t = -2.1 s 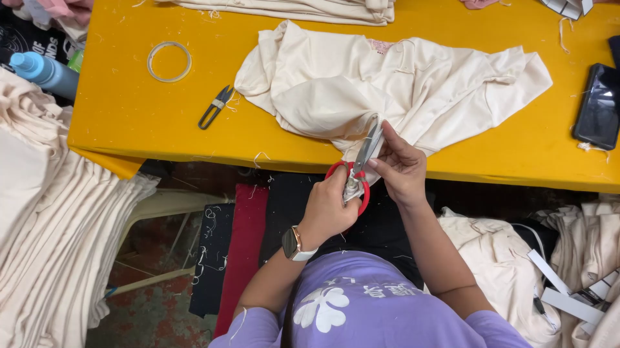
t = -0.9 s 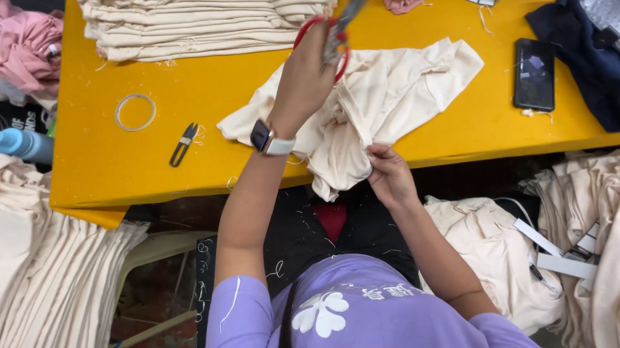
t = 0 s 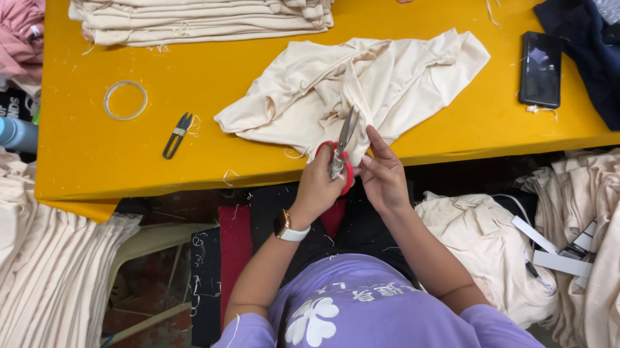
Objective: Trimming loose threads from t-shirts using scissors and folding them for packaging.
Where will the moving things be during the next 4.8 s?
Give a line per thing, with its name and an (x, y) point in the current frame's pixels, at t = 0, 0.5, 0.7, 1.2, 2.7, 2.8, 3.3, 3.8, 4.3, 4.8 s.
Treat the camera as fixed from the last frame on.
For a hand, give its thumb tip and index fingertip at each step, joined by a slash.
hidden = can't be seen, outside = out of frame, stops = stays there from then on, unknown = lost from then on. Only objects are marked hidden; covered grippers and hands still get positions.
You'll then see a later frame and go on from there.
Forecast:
red-handled scissors: (339, 155) (316, 176) (308, 175) (319, 176) (337, 188) (338, 188) (341, 184) stops
left hand: (347, 171)/(339, 158) (336, 192)/(322, 186) (333, 190)/(317, 182) (344, 190)/(326, 185) (329, 210)/(329, 197) (330, 209)/(330, 197) (335, 208)/(333, 193) (336, 209)/(335, 195) stops
right hand: (363, 160)/(370, 128) (373, 112)/(378, 83) (394, 95)/(406, 58) (343, 170)/(343, 156) (359, 169)/(373, 140) (359, 169)/(373, 140) (361, 167)/(375, 138) stops

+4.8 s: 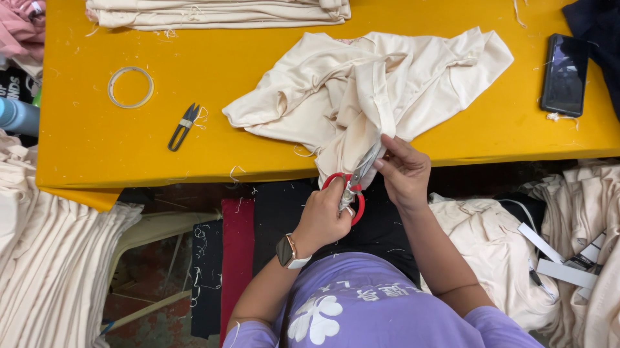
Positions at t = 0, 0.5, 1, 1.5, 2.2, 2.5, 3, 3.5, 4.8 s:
red-handled scissors: (353, 183) (353, 184) (355, 183) (358, 178) (357, 178) (359, 178) (359, 177) (358, 174) (376, 149)
left hand: (343, 211)/(345, 194) (342, 210)/(346, 196) (344, 210)/(348, 195) (348, 207)/(350, 194) (348, 207)/(351, 193) (353, 207)/(351, 192) (352, 205)/(354, 194) (355, 202)/(354, 189) (356, 153)/(378, 135)
right hand: (375, 164)/(390, 136) (378, 162)/(391, 137) (382, 160)/(393, 138) (375, 164)/(392, 133) (380, 161)/(396, 131) (382, 159)/(399, 130) (376, 161)/(395, 129) (372, 164)/(391, 130) (372, 146)/(391, 107)

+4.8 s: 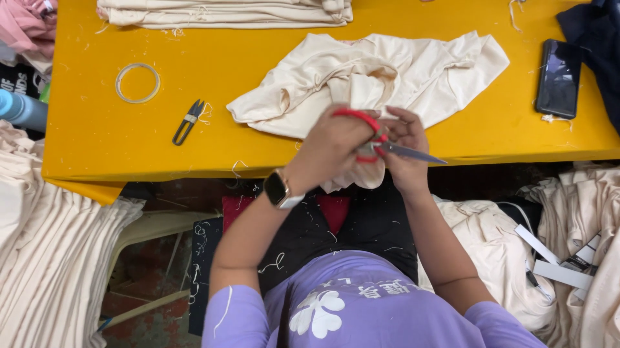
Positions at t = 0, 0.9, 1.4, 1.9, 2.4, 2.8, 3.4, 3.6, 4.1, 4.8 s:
red-handled scissors: (378, 145) (198, 83) (287, 163) (300, 158) (341, 178) (342, 174) (345, 173) (348, 170) stops
cream t-shirt: (368, 89) (385, 54) (377, 78) (372, 82) stops
left hand: (358, 149)/(380, 131) (234, 79)/(228, 67) (310, 160)/(301, 149) (324, 163)/(320, 154) (333, 197)/(336, 181) (335, 195)/(337, 178) (339, 195)/(340, 181) (341, 194)/(343, 177) stops
right hand: (373, 144)/(392, 106) outside (342, 132)/(341, 117) (372, 139)/(388, 114) (377, 149)/(390, 119) (375, 148)/(387, 121) (374, 146)/(382, 122) stops

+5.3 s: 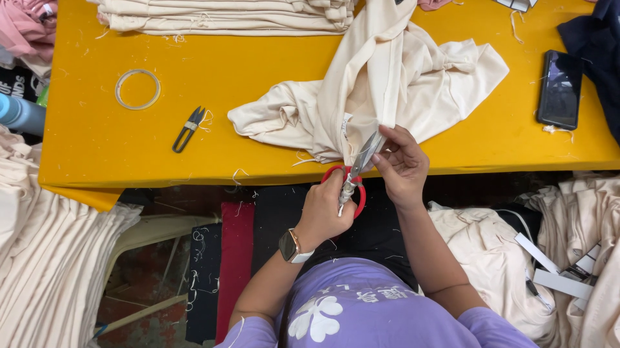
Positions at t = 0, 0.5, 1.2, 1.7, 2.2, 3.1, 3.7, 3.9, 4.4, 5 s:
red-handled scissors: (353, 177) (322, 167) (328, 186) (343, 190) (346, 190) (352, 185) (350, 184) (342, 183) (325, 196) (337, 193)
left hand: (347, 202)/(347, 187) (348, 179)/(332, 163) (346, 200)/(337, 191) (335, 211)/(337, 197) (338, 214)/(340, 200) (343, 211)/(346, 194) (341, 209)/(345, 193) (345, 202)/(341, 188) (342, 212)/(333, 200) (333, 210)/(334, 197)
right hand: (371, 156)/(383, 129) (355, 174)/(364, 144) (367, 163)/(380, 140) (366, 172)/(381, 142) (373, 168)/(384, 146) (371, 168)/(388, 139) (368, 171)/(386, 136) (364, 176)/(380, 141) (375, 158)/(378, 123) (365, 170)/(382, 135)

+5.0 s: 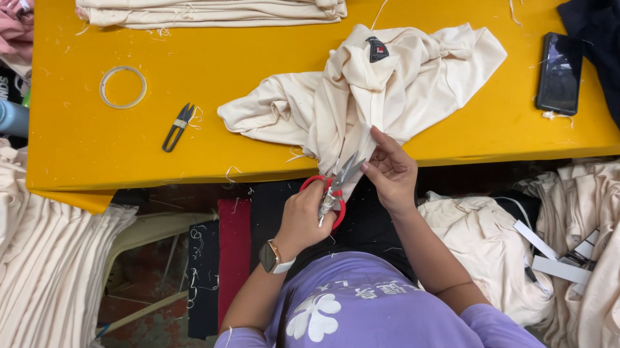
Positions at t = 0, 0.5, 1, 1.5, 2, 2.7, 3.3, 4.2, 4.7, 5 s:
red-handled scissors: (332, 189) (342, 187) (347, 183) (350, 183) (349, 184) (351, 185) (351, 183) stops
left hand: (328, 207)/(329, 194) (333, 210)/(335, 194) (341, 207)/(340, 193) (342, 206)/(341, 192) (342, 207)/(342, 196) (344, 207)/(342, 194) (344, 208)/(344, 194) (345, 205)/(348, 194) (347, 203)/(345, 187) (345, 207)/(344, 193)
right hand: (360, 165)/(377, 128) (367, 164)/(384, 132) (367, 164)/(383, 134) (369, 168)/(384, 135) (370, 167)/(384, 136) (373, 165)/(384, 138) (371, 164)/(386, 133) stops

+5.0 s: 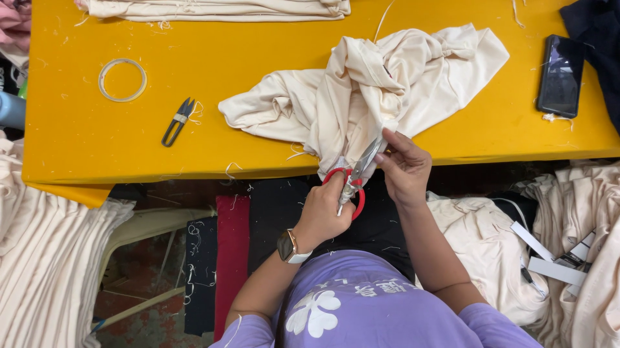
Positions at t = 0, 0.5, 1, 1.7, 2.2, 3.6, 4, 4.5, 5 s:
red-handled scissors: (354, 177) (355, 178) (356, 176) (358, 175) (359, 172) (354, 176) (354, 178) (357, 174) (182, 139)
cream t-shirt: (366, 92) (366, 93) (367, 93) (366, 93) (366, 93) (367, 93) (367, 93) (367, 94) (377, 104)
left hand: (345, 204)/(345, 191) (347, 202)/(351, 192) (347, 202)/(350, 190) (351, 201)/(354, 191) (353, 199)/(354, 188) (346, 203)/(346, 190) (347, 201)/(352, 188) (350, 200)/(352, 187) (191, 147)/(181, 144)
right hand: (375, 158)/(390, 130) (377, 157)/(392, 132) (379, 158)/(395, 130) (381, 155)/(393, 131) (372, 162)/(391, 128) (377, 158)/(392, 129) (375, 159)/(393, 127) (374, 160)/(394, 126) (488, 132)/(489, 128)

